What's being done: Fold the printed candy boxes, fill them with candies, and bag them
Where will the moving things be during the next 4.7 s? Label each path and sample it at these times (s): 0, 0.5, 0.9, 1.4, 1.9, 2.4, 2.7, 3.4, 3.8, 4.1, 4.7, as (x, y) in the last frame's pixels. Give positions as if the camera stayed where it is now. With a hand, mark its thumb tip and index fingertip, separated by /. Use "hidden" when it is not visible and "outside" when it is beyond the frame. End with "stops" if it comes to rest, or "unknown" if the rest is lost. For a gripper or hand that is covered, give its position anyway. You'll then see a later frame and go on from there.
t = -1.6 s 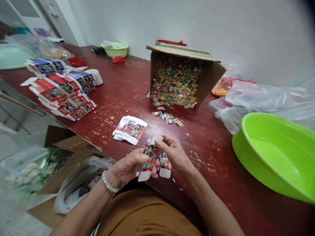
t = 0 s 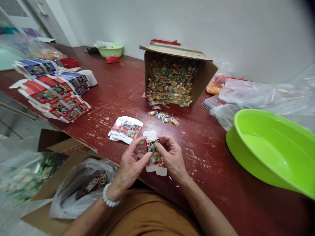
red printed candy box: (153, 153) (148, 162) (147, 160) (148, 157) (143, 153) (140, 142) (147, 157) (146, 158) (143, 161) (142, 160) (144, 162)
small orange-yellow candy packet: (175, 122) (175, 122) (175, 122) (175, 122) (175, 120) (161, 137) (155, 142) hidden hidden hidden hidden
left hand: (154, 153)/(147, 139) (151, 149)/(146, 142) (147, 140)/(158, 153) (147, 140)/(156, 141) (148, 149)/(146, 145) (139, 139)/(133, 136) (150, 161)/(149, 148) (148, 159)/(154, 145) (146, 145)/(154, 150) (143, 142)/(152, 149) (144, 140)/(155, 144)
right hand: (156, 144)/(158, 140) (153, 148)/(155, 148) (151, 147)/(150, 147) (151, 145)/(150, 147) (173, 120)/(176, 119) (164, 135)/(164, 136) (156, 142)/(159, 134) (152, 143)/(152, 144) (148, 152)/(150, 145) (150, 147)/(152, 142) (149, 152)/(147, 153)

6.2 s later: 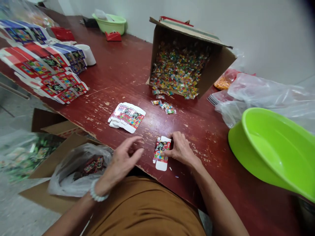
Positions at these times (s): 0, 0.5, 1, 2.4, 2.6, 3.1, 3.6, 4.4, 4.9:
red printed candy box: (162, 152) (151, 154) (152, 154) (159, 145) (162, 150) (156, 156) (154, 153) (153, 156) (153, 158)
left hand: (142, 148)/(140, 138) (160, 154)/(162, 154) (162, 167)/(163, 159) (162, 147)/(153, 127) (160, 145)/(158, 135) (157, 144)/(160, 142) (157, 139)/(160, 142) (156, 142)/(162, 142) (158, 146)/(161, 143)
right hand: (162, 152)/(168, 140) (159, 147)/(159, 139) (159, 153)/(162, 157) (164, 136)/(167, 132) (163, 136)/(162, 137) (161, 140)/(163, 142) (162, 141)/(161, 141) (162, 148)/(158, 145) (158, 150)/(158, 149)

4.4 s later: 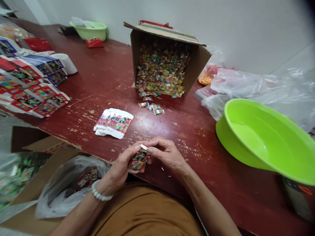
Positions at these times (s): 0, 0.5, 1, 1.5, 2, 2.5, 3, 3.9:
red printed candy box: (139, 160) (140, 162) (141, 162) (140, 162) (139, 157) (139, 152) (130, 156) (135, 156)
small green-orange candy packet: (158, 111) (158, 111) (158, 111) (158, 111) (158, 111) (158, 111) (157, 112) (151, 139)
left hand: (142, 145)/(150, 144) (145, 150)/(150, 145) (143, 147)/(153, 148) (143, 147)/(153, 152) (141, 141)/(143, 134) (143, 141)/(145, 133) (134, 151)/(133, 144) (138, 160)/(138, 147)
right hand: (147, 151)/(144, 148) (144, 153)/(145, 153) (144, 148)/(145, 150) (143, 148)/(144, 151) (141, 152)/(138, 138) (142, 144)/(142, 141) (157, 111)/(161, 112) (157, 135)/(158, 134)

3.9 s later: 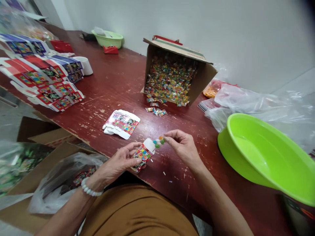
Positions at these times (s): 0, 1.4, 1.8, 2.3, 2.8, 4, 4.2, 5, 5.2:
red printed candy box: (142, 156) (142, 160) (146, 163) (143, 161) (142, 163) (140, 160) stops
left hand: (145, 160)/(145, 148) (144, 144)/(148, 149) (145, 150)/(154, 151) (147, 145)/(149, 150) (146, 149)/(149, 149) (144, 150)/(141, 139) (143, 149)/(139, 143) (142, 151)/(135, 145) (141, 151)/(134, 146)
right hand: (164, 138)/(164, 138) (153, 148)/(154, 139) (148, 150)/(153, 140) (148, 152)/(151, 153) (149, 153)/(149, 152) (149, 148)/(154, 141) (146, 151)/(150, 148) (146, 150)/(147, 143) (146, 150)/(149, 144)

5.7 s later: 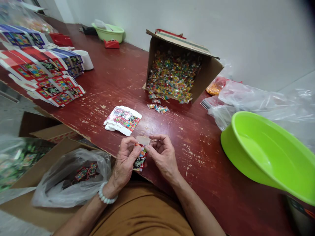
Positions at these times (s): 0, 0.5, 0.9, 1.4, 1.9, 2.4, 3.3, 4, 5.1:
red printed candy box: (140, 157) (139, 159) (137, 160) (138, 158) (134, 157) (134, 157) (137, 159) (136, 156) (132, 156)
left hand: (141, 147)/(136, 144) (142, 148)/(135, 141) (135, 143)/(137, 144) (138, 142)/(140, 143) (134, 140)/(136, 143) (133, 140)/(134, 143) (141, 147)/(141, 141) (142, 148)/(140, 139) (138, 146)/(135, 140)
right hand: (146, 147)/(152, 138) (146, 148)/(145, 149) (144, 151)/(144, 152) (143, 147)/(144, 147) (140, 150)/(147, 141) (141, 150)/(141, 147) (143, 147)/(145, 147) (143, 143)/(145, 145) (142, 146)/(142, 150)

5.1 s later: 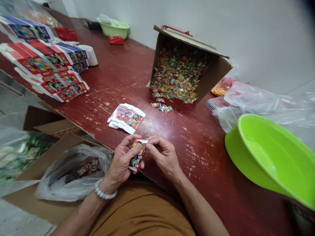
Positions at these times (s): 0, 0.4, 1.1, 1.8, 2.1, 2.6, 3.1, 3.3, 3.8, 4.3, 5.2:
red printed candy box: (131, 118) (131, 118) (131, 118) (131, 118) (131, 118) (131, 118) (131, 118) (132, 119) (136, 121) (141, 150) (147, 145)
left hand: (143, 145)/(140, 139) (143, 146)/(141, 139) (145, 145)/(143, 137) (144, 146)/(143, 138) (145, 147)/(145, 139) (145, 147)/(146, 137) (85, 146)/(79, 134) (128, 130)/(127, 116) (134, 127)/(132, 115) (149, 161)/(156, 152) (155, 148)/(153, 138)
right hand: (147, 145)/(147, 149) (147, 145)/(144, 141) (148, 139)/(148, 139) (147, 148)/(146, 148) (151, 141)/(149, 140) (145, 149)/(142, 143) (145, 122)/(148, 116) (135, 123)/(143, 113) (148, 116)/(150, 116) (149, 133)/(148, 126) (152, 135)/(150, 138)

